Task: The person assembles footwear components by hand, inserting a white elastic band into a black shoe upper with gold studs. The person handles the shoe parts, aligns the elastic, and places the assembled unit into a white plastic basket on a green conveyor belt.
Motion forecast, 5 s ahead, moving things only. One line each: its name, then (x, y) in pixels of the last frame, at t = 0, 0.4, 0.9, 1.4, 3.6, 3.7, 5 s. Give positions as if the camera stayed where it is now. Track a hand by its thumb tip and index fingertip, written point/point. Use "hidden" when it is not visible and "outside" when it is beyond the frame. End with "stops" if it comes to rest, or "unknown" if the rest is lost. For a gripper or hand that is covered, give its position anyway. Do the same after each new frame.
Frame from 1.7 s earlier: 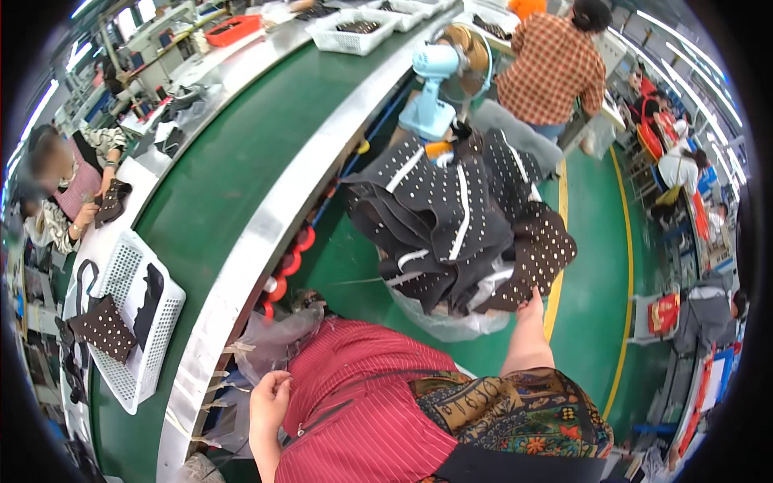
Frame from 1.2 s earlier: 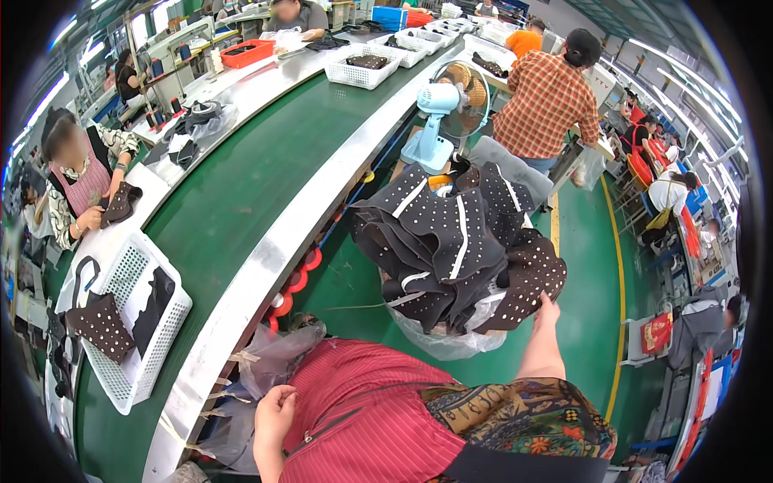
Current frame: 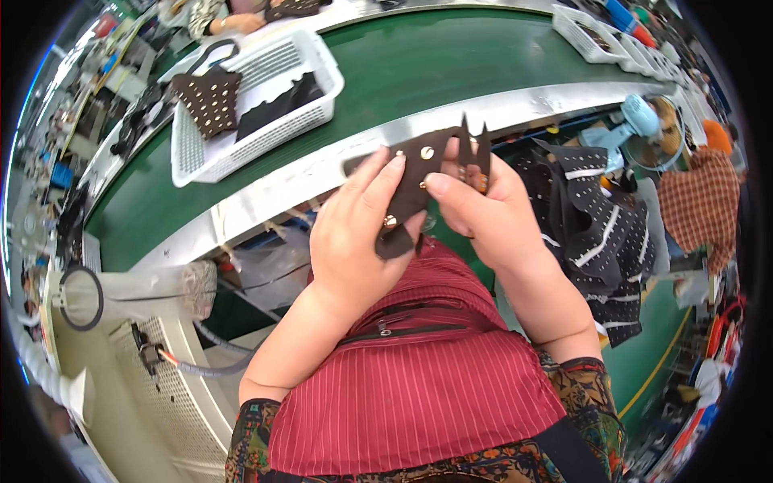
black studded shoe upper: (413, 175) (361, 243) (386, 268) (347, 167) (337, 167) stops
orange thread snips: (473, 155) (469, 149) (455, 126) (444, 109) (464, 107) (463, 107) (460, 122)
thin black tape strip: hidden (159, 293) (159, 293) (159, 293) (229, 287) (226, 286) (254, 309)
left hand: (416, 216)/(397, 161) (306, 206)/(353, 193) (244, 252)/(305, 223) (249, 204)/(269, 193) (272, 290)/(270, 288) (269, 293)/(267, 289) (277, 321)/(274, 324)
right hand: (434, 182)/(423, 159) (434, 175)/(446, 124) (374, 241)/(360, 225) (421, 124)/(424, 126) (457, 109)/(459, 95) (459, 111)/(462, 96) (474, 236)/(476, 236)

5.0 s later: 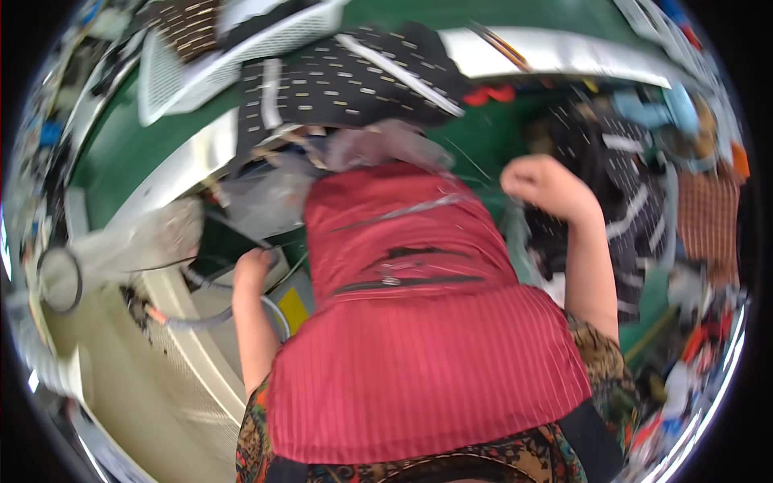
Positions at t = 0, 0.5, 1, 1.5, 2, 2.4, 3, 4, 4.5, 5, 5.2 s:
thin black tape strip: (248, 239) (431, 201) (415, 186) (406, 198) (409, 186) (324, 182) (207, 259) (367, 136) (452, 93) (374, 87) (369, 146)
left hand: (272, 251)/(269, 254) (422, 210)/(428, 185) (333, 218)/(331, 211) (370, 209)/(365, 172) (368, 187)/(374, 183) (239, 157)/(254, 145) (33, 329)/(36, 337) (365, 151)/(358, 138) (315, 100)/(307, 83) (263, 76)/(242, 79) (271, 72)/(269, 76)
right hand: (507, 187)/(508, 187) (448, 201)/(445, 199) (486, 166)/(481, 165) (455, 190)/(449, 185) (458, 196)/(455, 195) (460, 181)/(456, 182) (506, 174)/(507, 174) (381, 149)/(370, 140) (487, 105)/(473, 107) (420, 90)/(411, 89) (395, 62)/(392, 62)

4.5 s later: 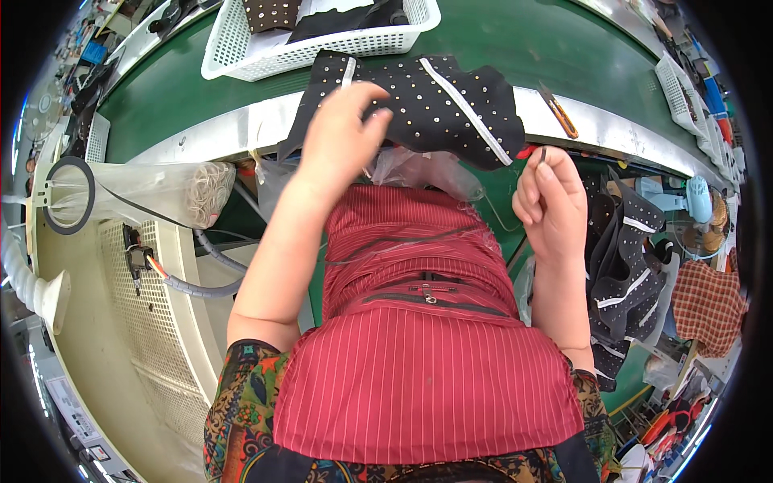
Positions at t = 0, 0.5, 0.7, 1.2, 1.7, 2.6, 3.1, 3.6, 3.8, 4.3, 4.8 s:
black studded shoe upper: (417, 106) (407, 105) (403, 108) (423, 116) (432, 162) (438, 136) (448, 137) (442, 143) (438, 147) (429, 153) (425, 166)
thin black tape strip: (541, 157) (475, 129) (448, 180) (443, 199) (393, 218) (392, 221) (465, 217) (453, 129) (433, 78) (413, 97) (381, 108)
left hand: (382, 112)/(379, 94) (329, 71)/(306, 67) (340, 71)/(335, 73) (362, 79)/(364, 75) (383, 126)/(374, 90) (423, 136)/(421, 107) (428, 144)/(429, 111) (428, 145)/(419, 105) (420, 139)/(416, 103) (390, 133)/(394, 111) (387, 138)/(390, 113)
right hand: (542, 166)/(530, 164) (484, 133)/(476, 131) (465, 100)/(460, 99) (485, 141)/(483, 136) (472, 162)/(468, 155) (474, 133)/(469, 131) (611, 295)/(603, 285) (428, 85)/(426, 84) (435, 81)/(433, 84) (422, 94)/(424, 100) (386, 100)/(392, 103)

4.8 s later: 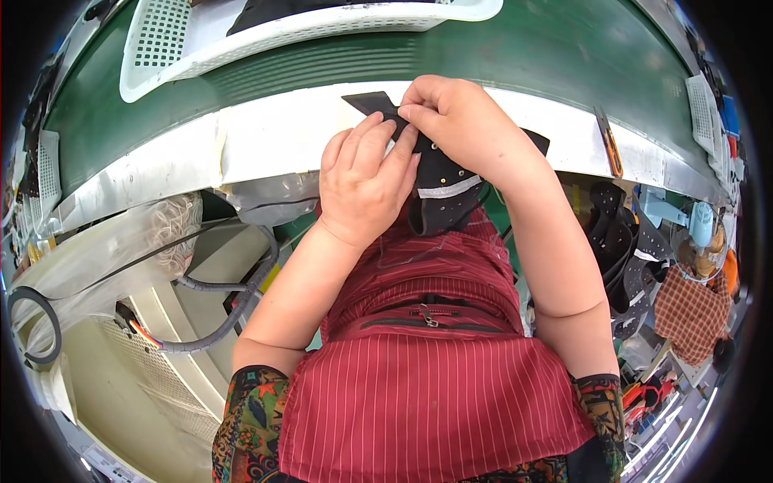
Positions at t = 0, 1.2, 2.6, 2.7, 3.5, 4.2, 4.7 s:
black studded shoe upper: (441, 175) (448, 160) (458, 162) (458, 162) (486, 159) (498, 155) (500, 159)
thin black tape strip: (399, 116) (439, 116) (459, 117) (460, 116) (493, 134) (514, 131) (513, 137)
left hand: (404, 158)/(414, 129) (404, 158)/(410, 125) (399, 162)/(442, 121) (401, 163)/(441, 124) (459, 171)/(471, 142) (459, 171)/(487, 128) (458, 172)/(499, 133)
right hand: (409, 107)/(414, 108) (485, 128)/(491, 133) (482, 119)/(488, 124) (482, 119)/(488, 124) (523, 160)/(524, 153) (546, 144)/(543, 144) (537, 150)/(540, 154)

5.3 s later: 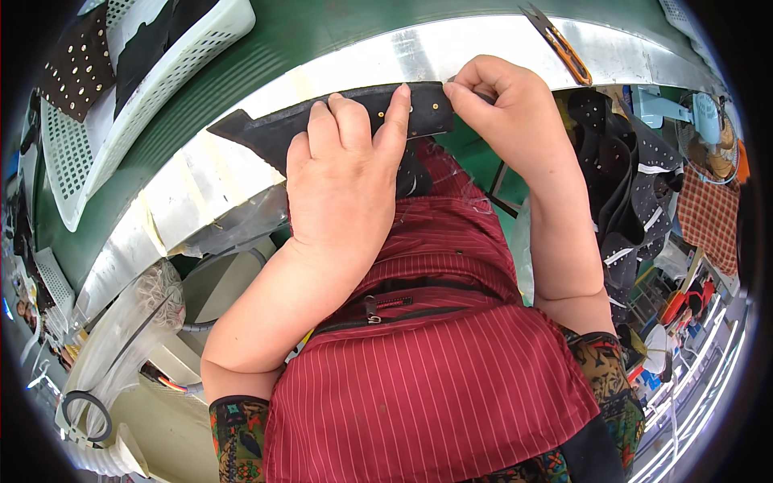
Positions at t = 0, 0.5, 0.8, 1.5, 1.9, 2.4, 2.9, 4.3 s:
black studded shoe upper: (417, 121) (418, 132) (412, 121) (389, 202) (220, 279) (329, 347) (399, 352) (363, 341)
thin black tape strip: (425, 86) (438, 88) (448, 92) (423, 137) (252, 292) (241, 333) (372, 330) (355, 281)
left hand: (363, 156)/(403, 93) (366, 145)/(427, 87) (365, 138)/(391, 70) (373, 141)/(368, 133) (68, 319)/(54, 298) (111, 324)/(74, 342) (295, 314)/(279, 345) (309, 299)/(336, 266)
right hand: (457, 93)/(461, 93) (453, 90)/(462, 93) (449, 109)/(456, 99) (432, 156)/(440, 141) (450, 303)/(449, 289) (508, 285)/(510, 247) (526, 241)/(365, 222) (397, 302)/(412, 279)

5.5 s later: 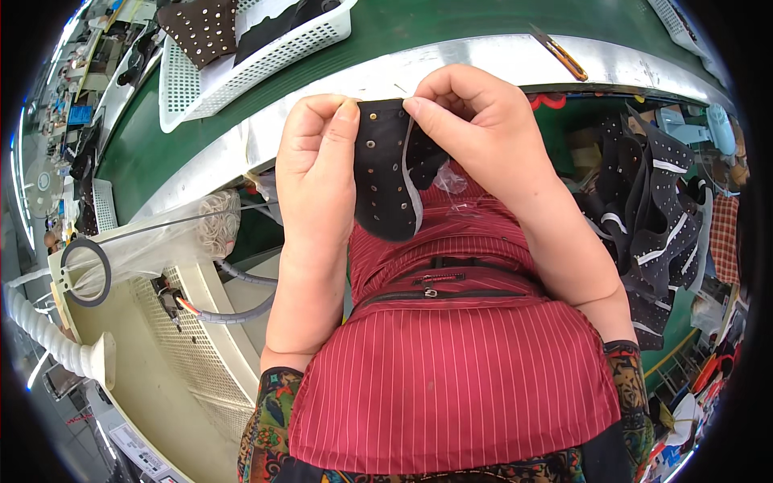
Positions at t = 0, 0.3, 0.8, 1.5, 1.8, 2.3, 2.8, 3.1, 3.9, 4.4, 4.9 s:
black studded shoe upper: (389, 167) (383, 167) (375, 190) (363, 232) (364, 234) (359, 230) (355, 237) (363, 235) (358, 212) (356, 222) (351, 228)
thin black tape strip: (382, 104) (374, 108) (357, 146) (378, 183) (372, 178) (365, 171) (361, 191) (364, 190) (367, 172) (371, 212) (359, 183)
left hand: (347, 107)/(359, 107) (334, 108)/(344, 108) (334, 154)/(340, 135) (356, 196)/(368, 178) (353, 197)/(366, 179) (342, 187)/(355, 169) (342, 205)/(352, 184) (354, 203)/(353, 193) (318, 200)/(337, 176) (336, 205)/(348, 189) (328, 215)/(340, 193)
right hand: (418, 108)/(422, 109) (407, 112)/(415, 107) (387, 153)/(398, 152) (407, 186)/(412, 182) (396, 170)/(405, 169) (393, 174)/(401, 165) (381, 183)/(389, 173) (374, 191)/(384, 184) (413, 174)/(416, 169) (395, 205)/(400, 217) (403, 143)/(412, 163)

